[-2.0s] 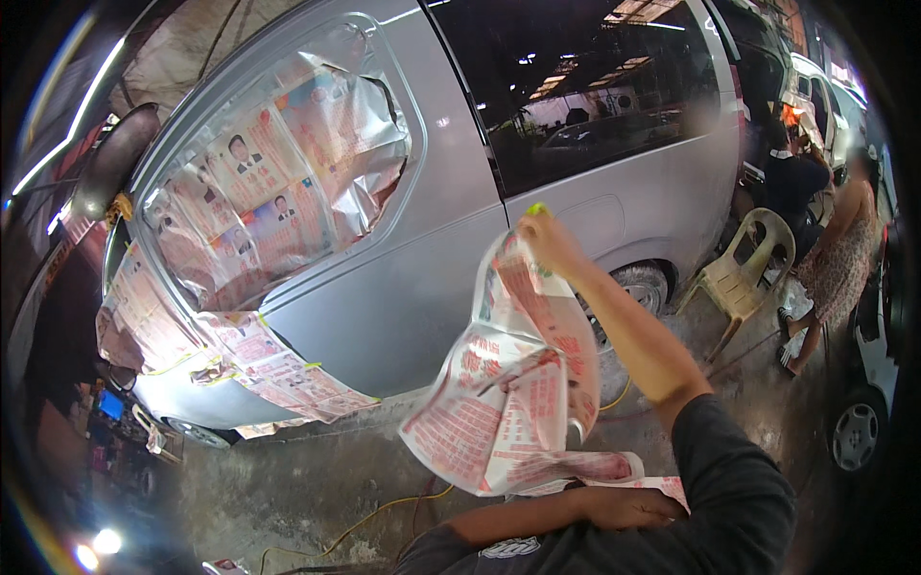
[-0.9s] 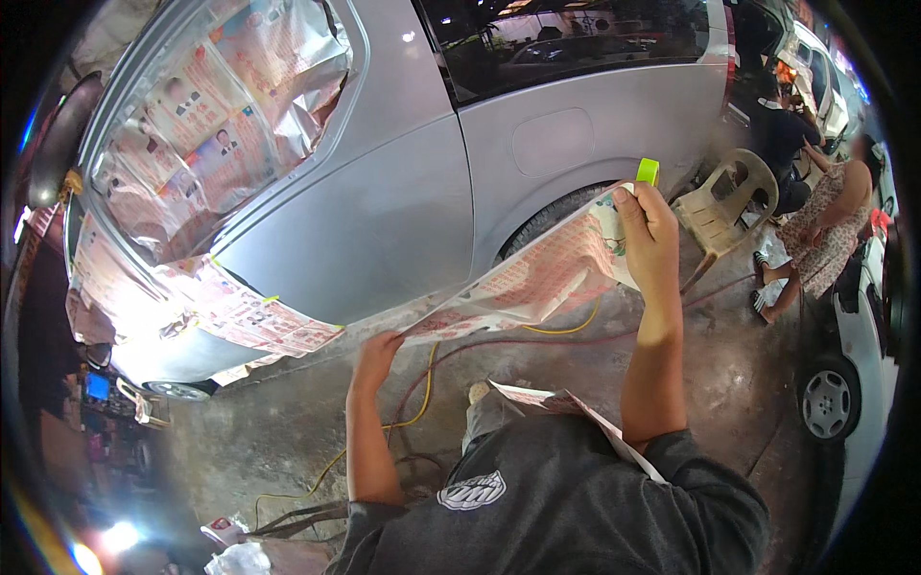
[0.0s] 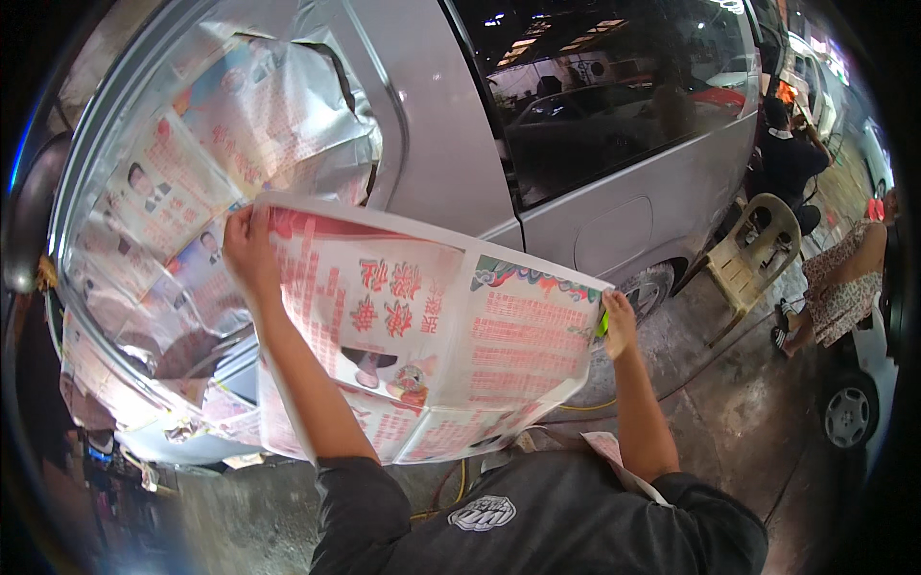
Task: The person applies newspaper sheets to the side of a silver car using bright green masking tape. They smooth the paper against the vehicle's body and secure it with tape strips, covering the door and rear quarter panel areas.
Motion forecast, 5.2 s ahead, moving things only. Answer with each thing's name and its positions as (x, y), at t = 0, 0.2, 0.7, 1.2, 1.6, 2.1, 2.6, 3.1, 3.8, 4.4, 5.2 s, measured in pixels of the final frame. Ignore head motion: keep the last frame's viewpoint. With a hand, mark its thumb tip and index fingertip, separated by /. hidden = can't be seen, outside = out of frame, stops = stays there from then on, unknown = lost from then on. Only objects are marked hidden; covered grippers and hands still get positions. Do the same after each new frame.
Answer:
red-printed newspaper sheet: (424, 338) (382, 290) (387, 205) (380, 181) (358, 180) (353, 175) (352, 180) (372, 177) (366, 179) (361, 192) (362, 187)
bright green masking tape roll: (604, 323) (574, 335) (538, 334) (453, 91) (455, 66) (453, 52) (449, 54) (460, 55) (458, 49) (418, 84) (449, 115)
spare folded newspaper sheets: (607, 451) (581, 431) (565, 402) (544, 335) (502, 334) (476, 328) (478, 329) (499, 335) (496, 333) (495, 321) (496, 333)
left hand: (259, 212)/(258, 209) (289, 109)/(283, 107) (398, 24)/(394, 18) (408, 36)/(416, 23) (417, 57)/(424, 47) (421, 60)/(424, 40) (423, 54)/(423, 38) (418, 59)/(417, 52) (413, 55)/(410, 49) (410, 48)/(407, 42) (408, 7)/(403, 4)
right hand: (605, 293)/(604, 296) (569, 312)/(571, 314) (529, 311)/(527, 314) (454, 124)/(458, 78) (447, 97)/(443, 77) (447, 88)/(444, 64) (445, 87)/(444, 45) (450, 91)/(440, 55) (447, 84)/(438, 53) (409, 111)/(414, 76) (452, 97)/(446, 80)

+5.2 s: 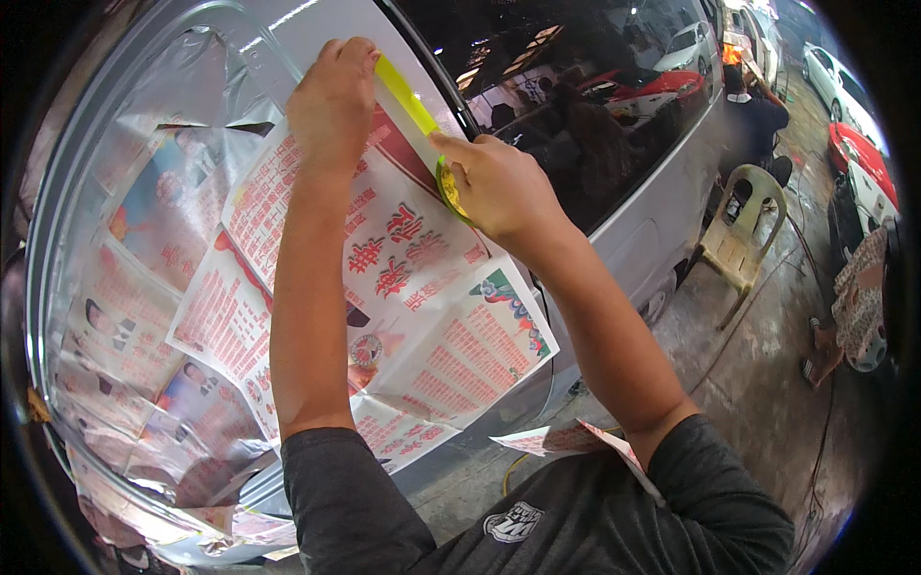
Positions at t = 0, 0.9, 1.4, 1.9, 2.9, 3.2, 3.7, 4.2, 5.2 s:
red-printed newspaper sheet: (367, 302) (390, 300) (400, 307) (396, 324) (368, 311) (364, 311) (372, 322) (372, 330) (381, 326)
bright green masking tape roll: (455, 190) (433, 145) (539, 290) (585, 381) (589, 379) (583, 381) (581, 379) (572, 383) (580, 383)
spare folded newspaper sheets: (568, 440) (578, 445) (643, 463) (642, 467) (655, 450) (652, 452) (646, 465) stops
long green tape strip: (406, 95) (392, 100) (452, 181) (494, 237) (476, 208) (472, 224) (464, 231) (460, 237) (471, 235)
left hand: (376, 53)/(369, 50) (403, 152)/(406, 112) (408, 167)/(414, 124) (417, 169)/(413, 127) (553, 359)/(555, 358) (546, 370)/(541, 371) (552, 375)/(549, 374) (557, 382)/(552, 375) (572, 384)/(568, 376)
right hand: (457, 167)/(440, 144) (438, 156)/(437, 141) (542, 294)/(533, 275) (589, 373)/(590, 381) (589, 373)/(590, 388) (584, 372)/(585, 389) (578, 372)/(579, 387) (571, 372)/(572, 389) (573, 388)/(571, 389)

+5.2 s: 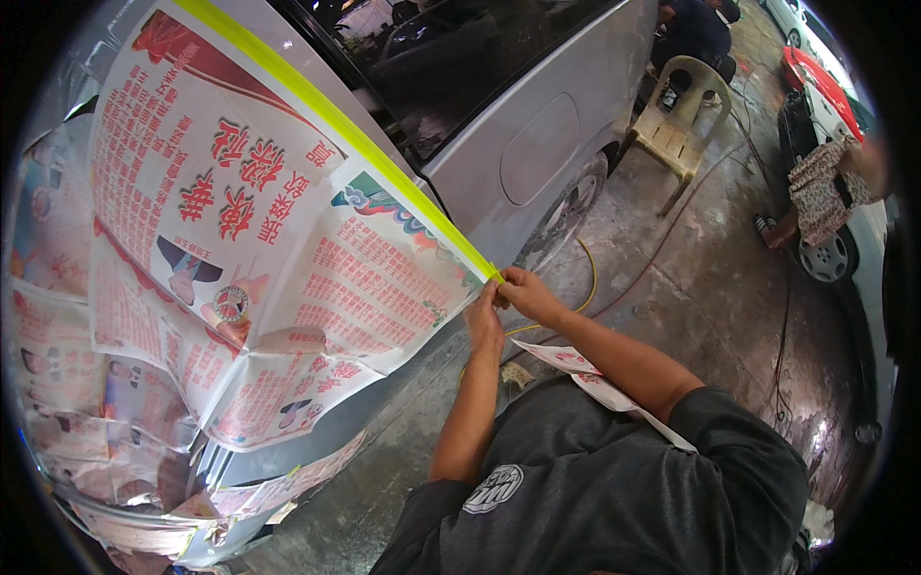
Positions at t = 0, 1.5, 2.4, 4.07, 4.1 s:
red-printed newspaper sheet: (273, 259) (287, 264) (361, 382) (376, 318) (377, 317)
bright green masking tape roll: (502, 280) (511, 283) (524, 298) (506, 304) (506, 303)
spare folded newspaper sheets: (587, 374) (579, 384) (566, 374) (565, 405) (566, 405)
long green tape strip: (353, 137) (354, 167) (377, 303) (404, 223) (404, 223)
left hand: (492, 283)/(488, 274) (289, 117)/(292, 109) (199, 300)/(200, 289) (380, 158)/(347, 112) (381, 159)/(346, 112)
right hand: (495, 287)/(494, 288) (507, 316)/(506, 319) (513, 312)/(517, 322) (490, 301)/(489, 318) (491, 300)/(489, 317)

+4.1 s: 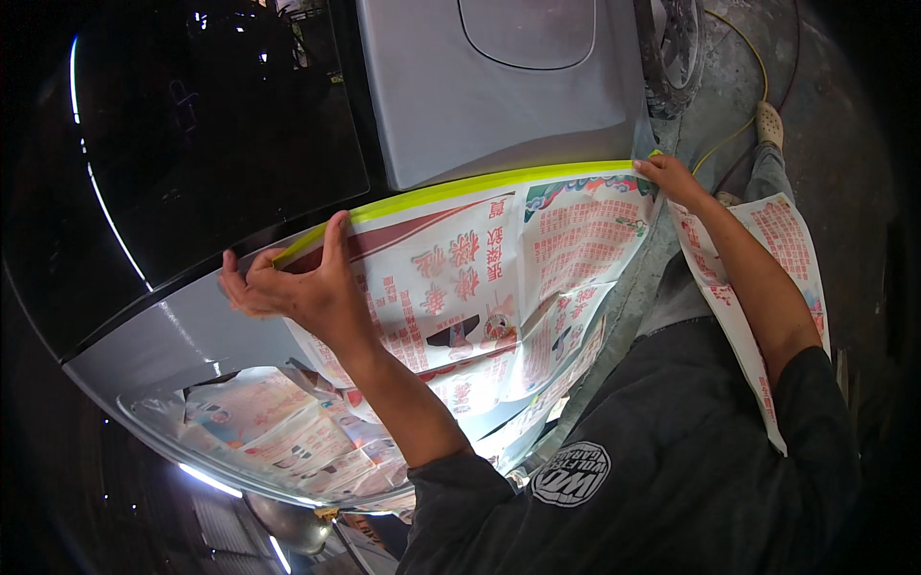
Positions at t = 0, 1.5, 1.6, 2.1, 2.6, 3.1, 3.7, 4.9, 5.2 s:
red-printed newspaper sheet: (482, 302) (481, 289) (478, 290) (472, 288) (486, 293) (505, 290) (529, 283) (515, 299) (533, 302)
spare folded newspaper sheets: (763, 273) (771, 257) (771, 255) (762, 268) (757, 268) (760, 283) (741, 295) (745, 303) (744, 307)
long green tape strip: (453, 188) (455, 185) (453, 189) (460, 189) (486, 180) (518, 170) (520, 169) (511, 176) (515, 175)
left hand: (342, 217)/(269, 248) (362, 248)/(328, 232) (433, 252)/(410, 215) (433, 264)/(429, 212) (478, 265)/(477, 200) (509, 260)/(507, 198) (550, 250)/(553, 186) (621, 219)/(619, 180) (630, 222)/(629, 179)
right hand: (635, 162)/(645, 179) (632, 169)/(642, 184) (631, 170)/(642, 183) (628, 168)/(636, 176) (625, 168)/(631, 178) (625, 179)/(630, 188) (619, 173)/(621, 181) (628, 177)/(631, 182) (627, 174)/(631, 180)

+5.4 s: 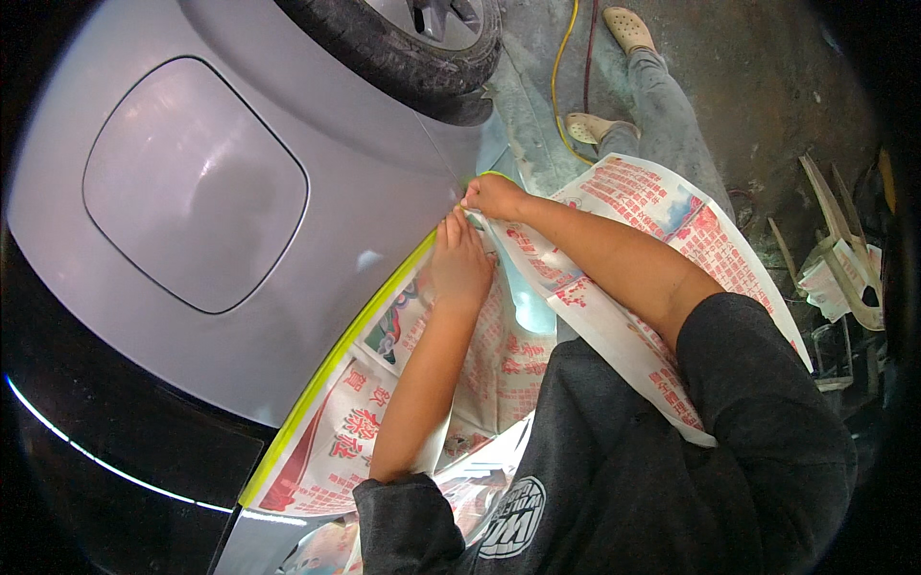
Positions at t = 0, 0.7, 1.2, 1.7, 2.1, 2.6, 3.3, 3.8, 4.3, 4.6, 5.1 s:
red-printed newspaper sheet: (453, 381) (416, 394) (401, 410) (396, 388) (390, 404) (402, 423) (410, 428) (403, 424) (407, 430) (408, 427) (409, 415)
bright green masking tape roll: (491, 178) (483, 159) (397, 382) (419, 388) (451, 421) (456, 452) (438, 442) stops
spare folded newspaper sheets: (655, 237) (644, 207) (476, 390) (494, 391) (542, 427) (512, 472) (532, 475) (543, 487) (516, 459) (524, 444) (510, 454)
long green tape strip: (355, 326) (343, 364) (300, 407) stops
left hand: (489, 255)/(464, 217) (499, 239)/(470, 218) (434, 399)/(426, 372) (424, 418)/(415, 408) (443, 449)/(434, 446) (450, 453)/(443, 456) (455, 452)/(448, 457) (453, 449)/(447, 453) (451, 454)/(445, 458) stops
right hand: (463, 204)/(473, 204) (463, 197)/(465, 191) (375, 379)/(369, 379) (400, 391)/(393, 389) (428, 426)/(421, 418) (473, 455)/(450, 448) (468, 444)/(449, 445) (465, 444)/(447, 452) (457, 442)/(434, 440) (453, 431)/(442, 422) (422, 442)/(412, 450)

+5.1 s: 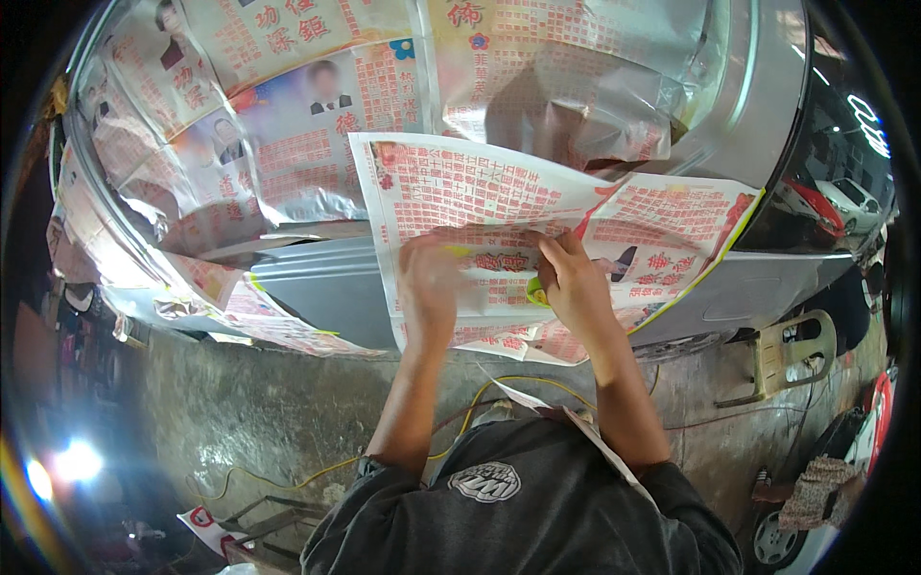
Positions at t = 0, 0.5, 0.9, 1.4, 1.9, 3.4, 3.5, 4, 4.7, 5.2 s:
red-printed newspaper sheet: (532, 244) (520, 254) (527, 264) (569, 258) (569, 258) (569, 258) (572, 255) (573, 242) (602, 240) (639, 240)
bright green masking tape roll: (540, 290) (541, 295) (555, 321) (623, 356) (670, 406) (677, 380) (674, 378) (672, 360) (629, 346) hidden
spare folded newspaper sheets: (561, 411) (544, 401) (559, 412) (654, 467) (686, 518) (686, 474) (690, 482) (682, 464) (640, 454) (635, 462)
small green tape piece: (458, 252) (365, 245) (374, 243) stops
small green tape piece: hidden hidden hidden hidden hidden (661, 207) (658, 178) (644, 144) (657, 116) (641, 148)
left hand: (447, 257)/(442, 250) (378, 243)/(359, 253) (350, 253)/(340, 261) (598, 364)/(598, 354) (642, 408)/(639, 403) (663, 223)/(657, 206) (662, 190)/(655, 177) (644, 149)/(645, 127) (653, 139)/(651, 113) (729, 237)/(731, 228)
right hand: (545, 269)/(536, 243) (548, 267)/(533, 236) (551, 291)/(548, 275) (621, 392)/(622, 370) (665, 432)/(664, 420) (670, 395)/(670, 381) (666, 395)/(666, 379) (661, 376)/(662, 359) (615, 358)/(619, 347) (624, 357)/(618, 350)

